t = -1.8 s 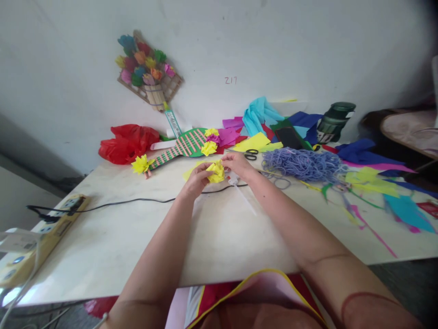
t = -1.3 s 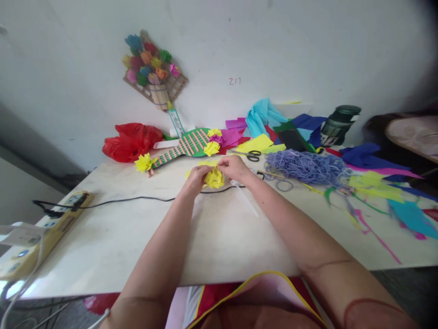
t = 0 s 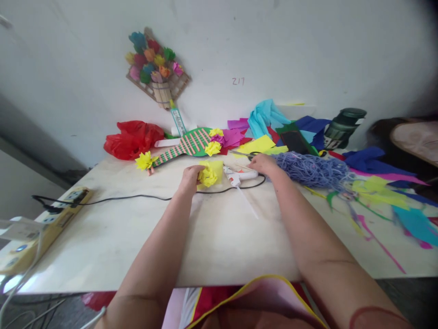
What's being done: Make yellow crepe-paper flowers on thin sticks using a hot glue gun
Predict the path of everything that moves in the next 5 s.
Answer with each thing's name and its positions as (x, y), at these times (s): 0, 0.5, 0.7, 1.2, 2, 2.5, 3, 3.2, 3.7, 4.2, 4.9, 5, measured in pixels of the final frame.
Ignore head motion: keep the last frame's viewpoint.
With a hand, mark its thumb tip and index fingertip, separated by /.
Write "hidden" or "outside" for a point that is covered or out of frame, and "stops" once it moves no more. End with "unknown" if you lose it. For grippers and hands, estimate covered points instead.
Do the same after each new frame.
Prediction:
thin wooden stick: (246, 158) (239, 154) (235, 154) (220, 161) (221, 165) stops
left hand: (205, 167)/(204, 168) (205, 167)/(204, 168) (204, 166)/(204, 169) (207, 166)/(207, 169) (211, 168)/(211, 170) stops
right hand: (248, 166)/(251, 167) (242, 162)/(241, 161) (234, 153)/(231, 153) (216, 161)/(217, 166) (216, 166)/(212, 165) (217, 166)/(211, 164) (216, 167)/(210, 165) (216, 167)/(209, 167) (217, 168)/(209, 167) (216, 168)/(209, 166) (214, 165)/(210, 165) (213, 165)/(213, 170)

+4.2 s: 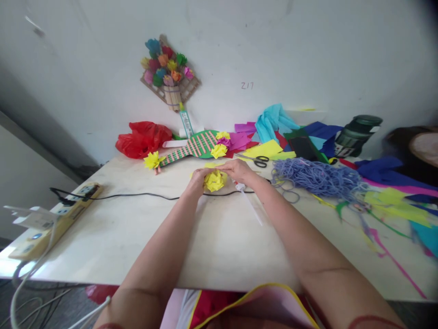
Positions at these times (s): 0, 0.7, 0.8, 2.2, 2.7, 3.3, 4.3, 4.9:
right hand: (222, 171)/(214, 168) (220, 168)/(215, 168) (219, 167)/(219, 172) stops

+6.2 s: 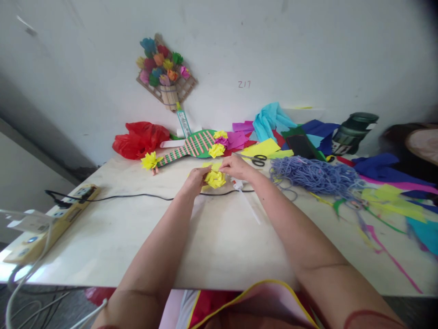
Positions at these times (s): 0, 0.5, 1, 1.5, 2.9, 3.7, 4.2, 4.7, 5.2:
thin wooden stick: hidden hidden hidden (224, 166) (231, 158) (232, 157) (233, 161) (226, 164) (227, 162)
left hand: (213, 166)/(214, 170) (211, 167)/(214, 168) (213, 165)/(214, 170) (213, 166)/(214, 171) (208, 163)/(208, 167) (206, 162)/(207, 166) (208, 163)/(211, 168) (212, 165)/(214, 169) (213, 170)/(214, 160)

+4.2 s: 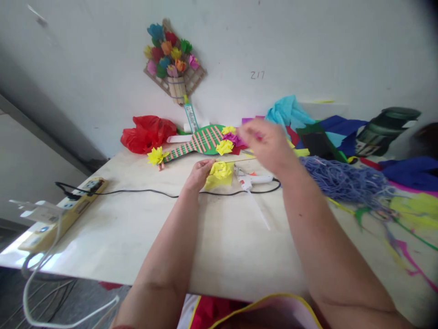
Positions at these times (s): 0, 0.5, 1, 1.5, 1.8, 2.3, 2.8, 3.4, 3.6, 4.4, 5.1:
yellow crepe-paper flower: (222, 170) (224, 173) (225, 170) (223, 168) (218, 166) (217, 166) (217, 165) stops
thin wooden stick: (243, 160) (234, 162) (236, 160) (242, 158) (250, 159) (251, 159) (261, 155) (254, 154) stops
white hot glue gun: (251, 182) (251, 182) (251, 182) (251, 182) (251, 182) (251, 182) (251, 182) (251, 182) (248, 179) (252, 148) (246, 150)
left hand: (216, 161)/(219, 166) (220, 163)/(222, 168) (221, 169)/(222, 158) (222, 169)/(219, 161) (219, 167)/(216, 159) (218, 167)/(216, 159) (218, 167)/(215, 159) (218, 167)/(215, 159) (217, 166)/(213, 158) (216, 164)/(211, 157) (219, 164)/(214, 158)
right hand: (235, 134)/(232, 136) (233, 166)/(226, 166) (232, 163)/(226, 162) (233, 160)/(228, 158) (237, 158)/(237, 162) (244, 158)/(244, 159) (260, 159)/(261, 161) (262, 170)/(251, 164) (259, 180)/(245, 169) (252, 159)/(251, 157) (239, 164)/(240, 162)

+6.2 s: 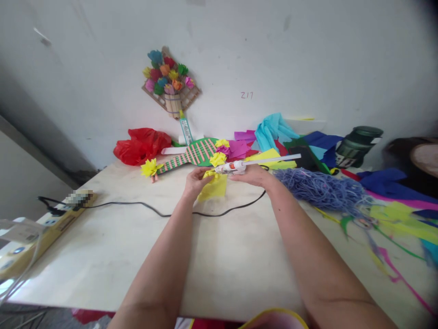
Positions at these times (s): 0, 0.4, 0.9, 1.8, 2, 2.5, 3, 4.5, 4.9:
thin wooden stick: (246, 166) (246, 166) (246, 166) (246, 166) (246, 166) (246, 166) (246, 166) (257, 167) (247, 176)
white hot glue gun: (233, 167) (232, 167) (232, 168) (243, 160) (245, 161) (239, 182) (239, 184) (242, 190) (242, 190)
left hand: (215, 177)/(211, 170) (215, 176)/(211, 169) (215, 176)/(210, 168) (212, 174)/(206, 167) (207, 172)/(201, 164) (205, 171)/(198, 160) (208, 173)/(202, 158) (213, 177)/(212, 173) (207, 178)/(205, 172)
right hand: (230, 178)/(229, 173) (229, 177)/(230, 175) (229, 177)/(232, 176) (236, 171)/(241, 170) (239, 172)/(244, 168) (246, 190)/(241, 180) (241, 191)/(242, 182) (263, 173)/(261, 175) (245, 177)/(243, 179)

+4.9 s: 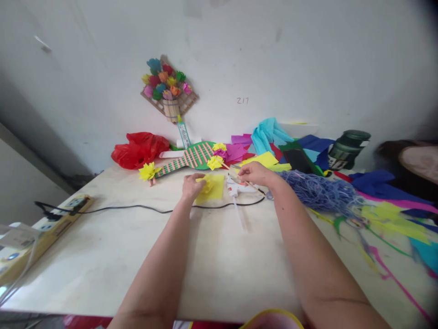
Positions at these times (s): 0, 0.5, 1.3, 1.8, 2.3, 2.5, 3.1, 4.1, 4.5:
thin wooden stick: (243, 178) (233, 179) (217, 176) (216, 179) (215, 179) (215, 179) (216, 180) (212, 178) (212, 178)
left hand: (204, 181)/(203, 175) (205, 165)/(205, 172) (206, 163)/(207, 171) (208, 168)/(207, 181) (208, 169)/(206, 179) (208, 171)/(207, 177) (211, 172)/(209, 176) (207, 171)/(206, 175) (205, 169)/(206, 174)
right hand: (241, 180)/(239, 181) (231, 187)/(229, 187) (212, 173)/(221, 182) (216, 180)/(217, 187) (217, 179)/(218, 183) (217, 178)/(219, 183) (221, 178)/(220, 182) (215, 180)/(208, 179) (216, 180)/(208, 177)

